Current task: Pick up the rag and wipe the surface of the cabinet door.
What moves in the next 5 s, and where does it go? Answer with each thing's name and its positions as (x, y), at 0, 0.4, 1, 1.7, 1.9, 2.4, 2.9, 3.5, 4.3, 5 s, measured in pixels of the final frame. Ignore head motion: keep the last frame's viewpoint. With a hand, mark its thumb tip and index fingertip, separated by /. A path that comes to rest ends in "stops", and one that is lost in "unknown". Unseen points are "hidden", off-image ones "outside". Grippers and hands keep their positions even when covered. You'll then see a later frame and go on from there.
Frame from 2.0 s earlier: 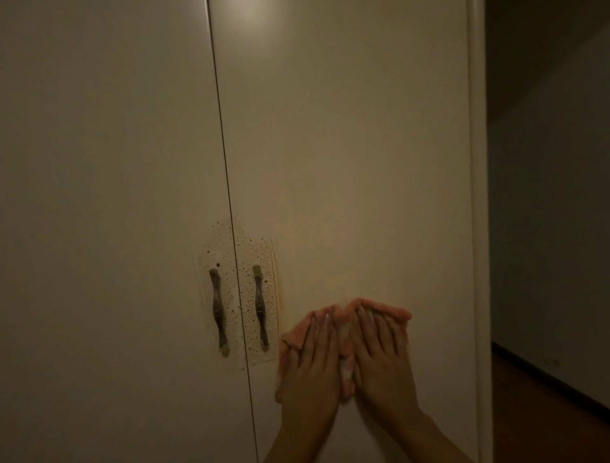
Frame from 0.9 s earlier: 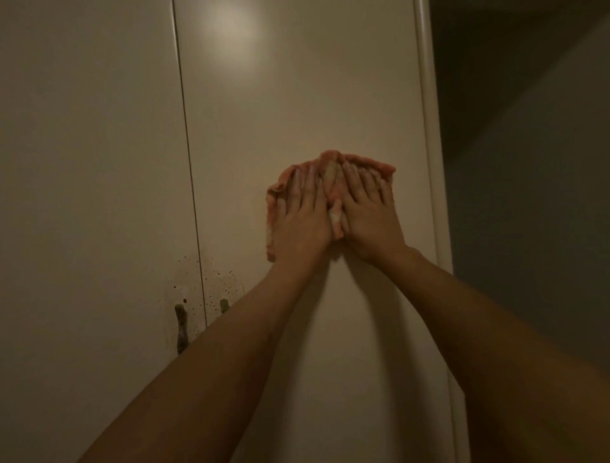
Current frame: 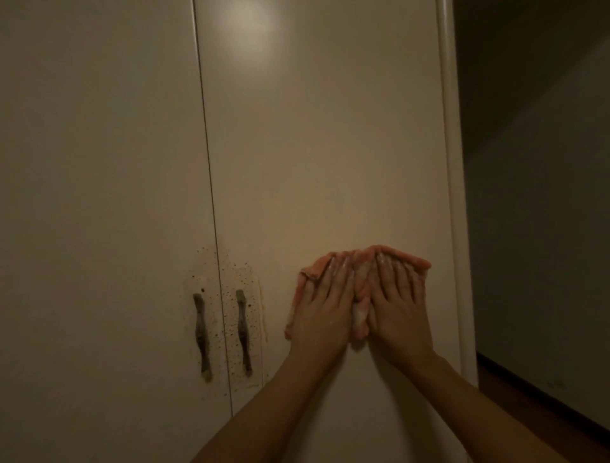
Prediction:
pink and white rag: (358, 290) (309, 243) (165, 238) (28, 288) (42, 314) (91, 443) (124, 458) (252, 421) (305, 325) (255, 238)
left hand: (354, 309)/(347, 268) (305, 255)/(300, 218) (144, 250)/(149, 213) (2, 304)/(12, 265) (25, 330)/(24, 290) outside/(80, 419) outside/(111, 431) (245, 446)/(242, 394) (308, 356)/(288, 308) (243, 255)/(242, 212)
right hand: (364, 304)/(370, 263) (319, 256)/(326, 221) (174, 253)/(180, 215) (45, 302)/(38, 261) (59, 327)/(48, 284) (105, 462)/(98, 412) outside/(128, 426) (265, 433)/(258, 388) (309, 342)/(309, 302) (258, 250)/(268, 215)

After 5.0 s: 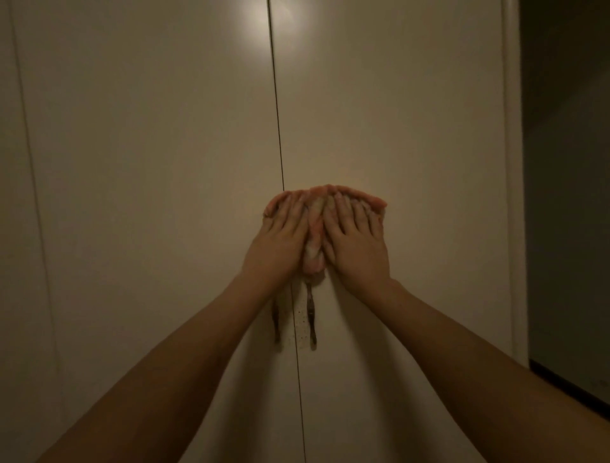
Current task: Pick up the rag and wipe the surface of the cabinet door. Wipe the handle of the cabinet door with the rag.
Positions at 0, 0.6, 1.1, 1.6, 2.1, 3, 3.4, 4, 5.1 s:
pink and white rag: (320, 226) (283, 225) (286, 246) (277, 196) (279, 232) (285, 314) (292, 263) (286, 291) (288, 315)
left hand: (310, 242)/(309, 203) (259, 243)/(255, 206) (263, 274)/(260, 240) (266, 207)/(257, 179) (275, 221)/(287, 212) (287, 282)/(288, 285) (236, 284)/(247, 271) (229, 304)/(236, 290) (236, 306)/(242, 292)
right hand: (323, 238)/(330, 206) (300, 236)/(305, 203) (309, 262)/(310, 230) (284, 207)/(291, 175) (271, 218)/(270, 201) (283, 308)/(277, 284) (288, 260)/(286, 246) (287, 313)/(282, 285) (285, 342)/(281, 308)

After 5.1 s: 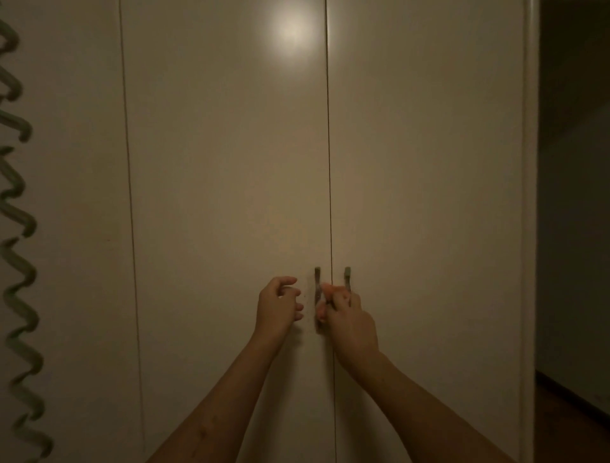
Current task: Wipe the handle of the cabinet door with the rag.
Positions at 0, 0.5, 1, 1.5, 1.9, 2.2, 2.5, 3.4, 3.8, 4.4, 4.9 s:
pink and white rag: (330, 303) (305, 284) (296, 294) (286, 292) (294, 302) (308, 346) (336, 337) (329, 328) (331, 329) (327, 335) (369, 291)
left hand: (292, 290)/(296, 280) (281, 283)/(286, 272) (248, 290)/(254, 279) (257, 290)/(265, 281) (253, 298)/(259, 287) (265, 307)/(272, 297) (280, 303)/(287, 294) (290, 306)/(296, 297) (293, 302)/(298, 292) (292, 306)/(298, 297) (312, 300)/(317, 291)
right hand: (327, 324)/(324, 296) (302, 290)/(301, 267) (301, 317)/(299, 286) (291, 300)/(282, 276) (296, 317)/(294, 289) (322, 377)/(306, 337) (343, 345)/(338, 318) (339, 367)/(328, 328) (326, 331)/(321, 319) (333, 359)/(326, 321) (372, 293)/(370, 273)

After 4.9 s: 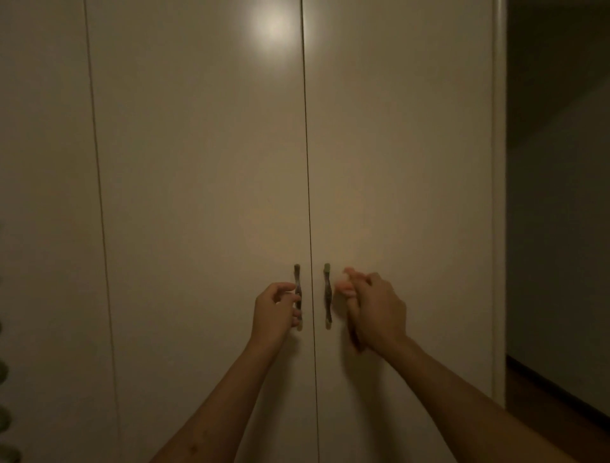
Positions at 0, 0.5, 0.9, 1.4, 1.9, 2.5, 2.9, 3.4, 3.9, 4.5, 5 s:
pink and white rag: (348, 286) (337, 286) (346, 294) (338, 295) (325, 281) (316, 293) (309, 285) (314, 311) (306, 274) (313, 271) (311, 308)
left hand: (291, 297)/(296, 287) (281, 296)/(290, 288) (293, 298)/(300, 290) (284, 302)/(290, 295) (279, 297)/(289, 289) (269, 303)/(278, 294) (268, 302)/(277, 293) (272, 304)/(281, 295) (267, 302)/(276, 293) stops
right hand: (350, 288)/(348, 268) (342, 310)/(338, 291) (354, 308)/(345, 293) (342, 315)/(338, 305) (327, 302)/(327, 285) (313, 309)/(323, 281) (310, 304)/(310, 273) (313, 317)/(315, 305) (312, 292)/(306, 268) (324, 293)/(315, 271) (322, 328)/(304, 305)

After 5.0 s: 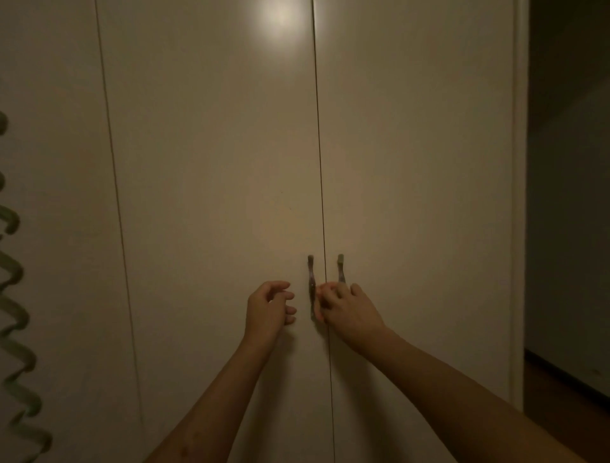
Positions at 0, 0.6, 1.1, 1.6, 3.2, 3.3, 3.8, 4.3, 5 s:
pink and white rag: (325, 299) (289, 259) (297, 299) (297, 265) (243, 223) (239, 224) (339, 181) (268, 179) (293, 193)
left hand: (283, 294)/(290, 285) (246, 284)/(257, 274) (236, 295)/(247, 285) (250, 294)/(260, 284) (222, 267)/(234, 257) (220, 262)/(231, 254) (238, 251)/(251, 241) (209, 247)/(223, 238) (252, 234)/(265, 225)
right hand: (337, 319)/(318, 296) (296, 279)/(292, 247) (302, 317)/(305, 287) (302, 284)/(301, 254) (253, 240)/(245, 219) (249, 239)/(242, 216) (330, 187)/(332, 174) (270, 192)/(267, 177) (301, 210)/(298, 199)

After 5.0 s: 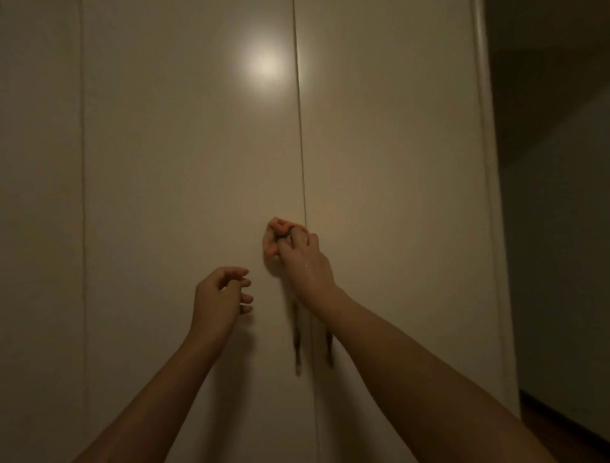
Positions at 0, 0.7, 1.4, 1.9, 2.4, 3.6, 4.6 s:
pink and white rag: (279, 237) (408, 231) (477, 219) (346, 204) (285, 224) (478, 233) (497, 393)
left hand: (235, 282)/(249, 272) (348, 276)/(360, 268) (347, 275)/(358, 267) (297, 271)/(309, 261) (273, 271)/(285, 261) (413, 278)/(426, 271) (428, 385)/(439, 377)
right hand: (287, 255)/(284, 242) (412, 249)/(407, 233) (478, 236)/(470, 222) (343, 219)/(336, 203) (293, 243)/(289, 226) (488, 252)/(476, 232) (518, 430)/(497, 389)

